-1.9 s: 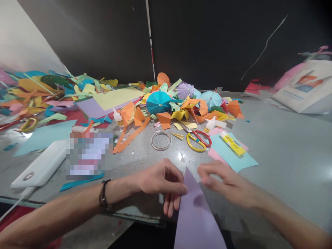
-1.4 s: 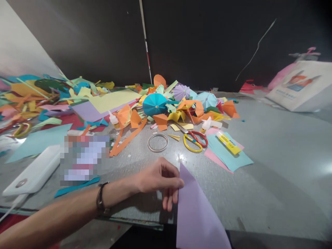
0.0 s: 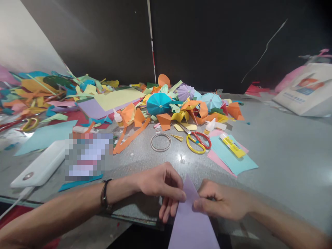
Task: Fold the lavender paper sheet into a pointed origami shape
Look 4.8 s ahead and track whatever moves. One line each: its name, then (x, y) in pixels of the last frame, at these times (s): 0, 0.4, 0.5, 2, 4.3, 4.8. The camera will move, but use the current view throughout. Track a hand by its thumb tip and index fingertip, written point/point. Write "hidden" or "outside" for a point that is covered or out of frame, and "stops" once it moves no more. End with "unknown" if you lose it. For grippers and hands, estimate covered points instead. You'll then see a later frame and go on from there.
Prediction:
lavender paper sheet: (192, 227) (191, 227) (191, 227) (193, 223) (198, 216) (194, 214)
left hand: (189, 199)/(180, 205) (187, 199)/(179, 204) (187, 199)/(179, 204) (185, 199)/(180, 202) (184, 190)/(176, 195) (184, 187)/(176, 192)
right hand: (193, 213)/(216, 212) (194, 220)/(216, 213) (195, 223)/(216, 216) (197, 215)/(218, 218) unknown

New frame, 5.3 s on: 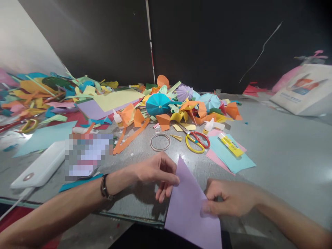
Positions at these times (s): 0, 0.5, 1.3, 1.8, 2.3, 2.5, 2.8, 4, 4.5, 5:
lavender paper sheet: (191, 210) (189, 205) (197, 190) (195, 184) (196, 185) (199, 165) (191, 163) (193, 178) (196, 180) (195, 179)
left hand: (182, 183)/(174, 189) (180, 180)/(172, 186) (182, 168)/(173, 175) (182, 166)/(173, 173) (185, 167)/(175, 176) (182, 160)/(176, 168) (191, 192)/(194, 173) (184, 163)/(187, 177) (186, 166)/(187, 175) (187, 165)/(190, 182)
right hand: (202, 214)/(223, 215) (207, 222)/(225, 216) (210, 191)/(221, 196) (201, 175)/(202, 172) (196, 168)/(199, 170) (206, 155)/(207, 158) (198, 176)/(195, 175) unknown

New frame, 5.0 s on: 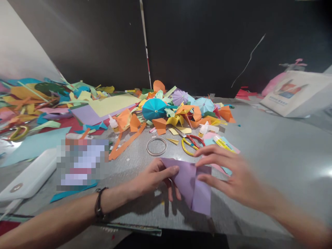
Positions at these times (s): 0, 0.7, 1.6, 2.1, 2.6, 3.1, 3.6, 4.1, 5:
lavender paper sheet: (191, 182) (191, 176) (190, 179) (185, 148) (187, 171) (179, 157) stops
left hand: (182, 169)/(186, 186) (181, 166)/(187, 173) (185, 175)/(186, 185) (174, 157)/(174, 158) (182, 174)/(182, 186) (185, 174)/(186, 179) (185, 178)/(188, 186) (185, 173)/(192, 177) (183, 177)/(190, 176)
right hand: (200, 175)/(198, 168) (190, 170)/(193, 169) (190, 175)/(191, 177) (209, 156)/(208, 143) (201, 163)/(198, 155) (189, 178)/(187, 174) (191, 179)/(186, 177) (193, 179)/(185, 176) (193, 179)/(185, 175)

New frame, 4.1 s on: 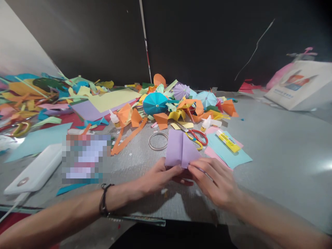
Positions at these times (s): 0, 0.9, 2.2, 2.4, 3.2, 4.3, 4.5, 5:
lavender paper sheet: (181, 149) (181, 150) (180, 150) (179, 149) (181, 145) (197, 175) (195, 173) (192, 170)
left hand: (188, 166)/(195, 170) (186, 170)/(193, 169) (191, 173)/(197, 177) (190, 171)/(195, 173) (187, 167)/(191, 177) (188, 186)/(189, 209) (186, 183)/(182, 206) (185, 178)/(175, 199)
right hand: (197, 172)/(188, 170) (197, 172)/(188, 168) (199, 177)/(189, 172) (196, 177)/(187, 171) (195, 181)/(185, 171) (211, 173)/(220, 190) (218, 166)/(220, 149) (200, 172)/(203, 165)

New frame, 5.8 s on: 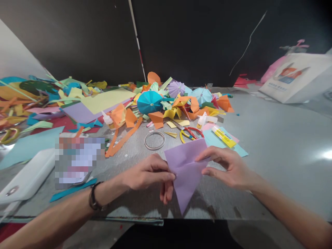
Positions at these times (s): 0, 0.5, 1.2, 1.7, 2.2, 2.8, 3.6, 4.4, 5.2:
lavender paper sheet: (186, 169) (179, 144) (183, 149) (185, 153) (186, 160) (186, 161) (184, 156) (191, 176) (184, 175)
left hand: (178, 177)/(172, 197) (175, 156)/(176, 171) (179, 161)/(177, 177) (180, 164)/(178, 178) (178, 166)/(171, 182) (180, 166)/(173, 182) (175, 150)/(174, 158) (178, 157)/(177, 174) (173, 151)/(173, 160)
right hand: (199, 170)/(196, 162) (185, 179)/(189, 193) (186, 167)/(186, 179) (187, 165)/(194, 179) (199, 156)/(199, 133) (191, 165)/(190, 158) (198, 165)/(190, 165) (190, 164)/(189, 163) (195, 176)/(179, 169)

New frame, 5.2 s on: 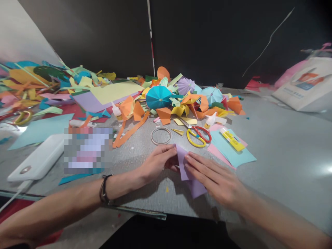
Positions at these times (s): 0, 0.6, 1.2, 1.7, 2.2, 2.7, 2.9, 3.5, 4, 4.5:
lavender paper sheet: (191, 173) (190, 180) (190, 177) (190, 174) (189, 172) (188, 170) (203, 195) (197, 202) stops
left hand: (182, 148)/(180, 158) (182, 152)/(182, 164) (183, 148)/(183, 162) (184, 149)/(182, 159) (184, 148)/(183, 159) (186, 151)/(183, 163) (193, 163)/(184, 177) (192, 166)/(184, 178) (192, 167)/(180, 179) (191, 165)/(183, 178)
right hand: (203, 176)/(187, 167) (204, 187)/(187, 174) (200, 182)/(186, 173) (206, 187)/(189, 177) (201, 184)/(189, 177) (197, 190)/(191, 183) (205, 162)/(206, 171) (190, 173)/(201, 184) (188, 173)/(197, 184) (189, 173)/(198, 184)

